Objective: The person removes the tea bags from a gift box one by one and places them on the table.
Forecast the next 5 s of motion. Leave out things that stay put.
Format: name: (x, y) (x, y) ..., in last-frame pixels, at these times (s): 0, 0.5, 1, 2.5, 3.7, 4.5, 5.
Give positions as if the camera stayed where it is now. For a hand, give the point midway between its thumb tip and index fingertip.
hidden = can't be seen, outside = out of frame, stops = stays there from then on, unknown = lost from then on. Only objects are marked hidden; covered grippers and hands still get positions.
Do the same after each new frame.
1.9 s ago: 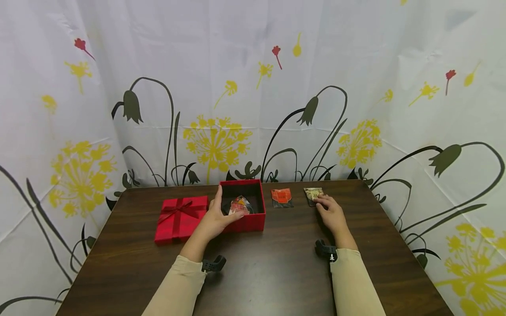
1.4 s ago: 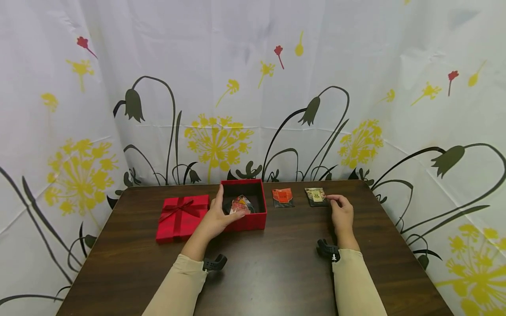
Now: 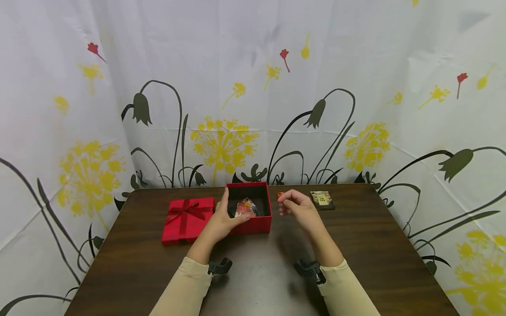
red and black tea bag: (245, 210) (245, 210) (245, 210) (242, 208) (241, 196) (246, 187) (263, 183)
right hand: (271, 199) (245, 192) (234, 189) (235, 211) (235, 191) (239, 185) (256, 180)

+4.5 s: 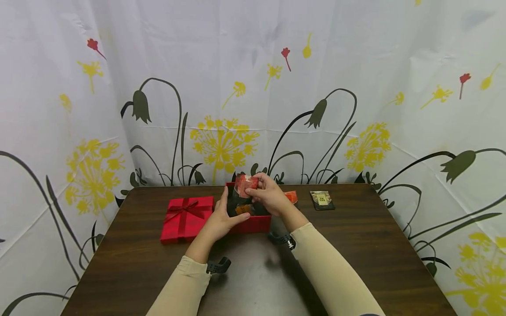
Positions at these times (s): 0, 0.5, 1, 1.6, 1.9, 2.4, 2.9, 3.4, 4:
red and black tea bag: (246, 187) (263, 183) (285, 187) (318, 184) (332, 185) (350, 188) (353, 198) (352, 206) (353, 203)
right hand: (238, 184) (256, 180) (283, 179) (310, 182) (330, 180) (343, 191) (346, 202) (342, 208) (343, 206)

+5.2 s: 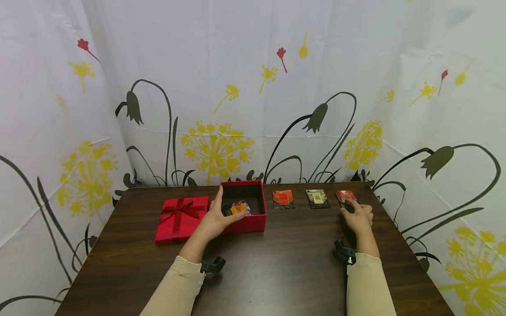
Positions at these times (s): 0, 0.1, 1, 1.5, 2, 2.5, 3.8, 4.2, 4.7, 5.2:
right hand: (333, 203) (335, 202) (369, 208) (335, 187) (310, 177) (268, 170) (231, 191) (229, 193) (224, 195) (225, 191)

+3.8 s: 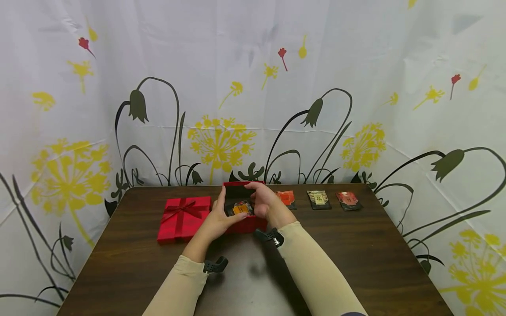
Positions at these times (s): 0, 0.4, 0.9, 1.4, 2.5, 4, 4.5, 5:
tea bag with amber label: (240, 209) (237, 208) (235, 209) (237, 203) (234, 202) (237, 192) (254, 199) (277, 212)
right hand: (235, 189) (233, 191) (228, 193) (230, 189) (225, 195) (230, 191) (251, 191) (273, 200)

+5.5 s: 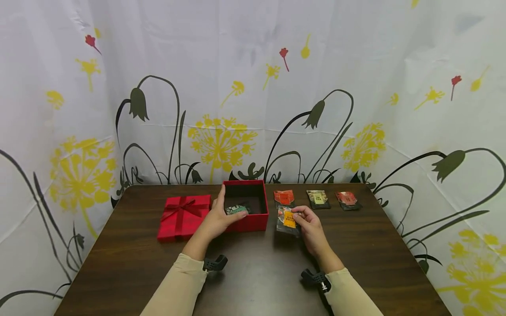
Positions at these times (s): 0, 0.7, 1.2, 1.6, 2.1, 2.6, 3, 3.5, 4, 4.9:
right hand: (282, 211) (280, 218) (277, 220) (279, 217) (280, 220) (279, 220) (279, 221) (281, 216) (287, 212) (280, 196)

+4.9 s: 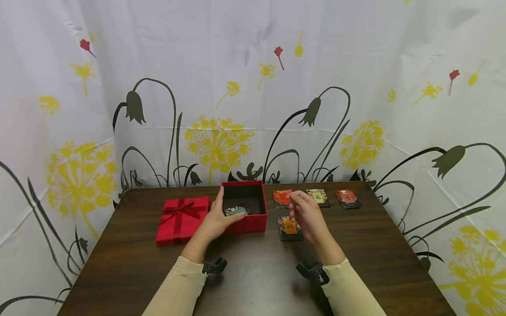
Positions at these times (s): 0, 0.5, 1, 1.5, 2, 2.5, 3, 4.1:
teal and black tea bag: (236, 212) (236, 212) (236, 212) (236, 212) (234, 212) (233, 212) (231, 208) (235, 198)
right hand: (278, 196) (244, 188) (237, 187) (231, 188) (231, 190) (225, 197) (222, 203) (234, 186)

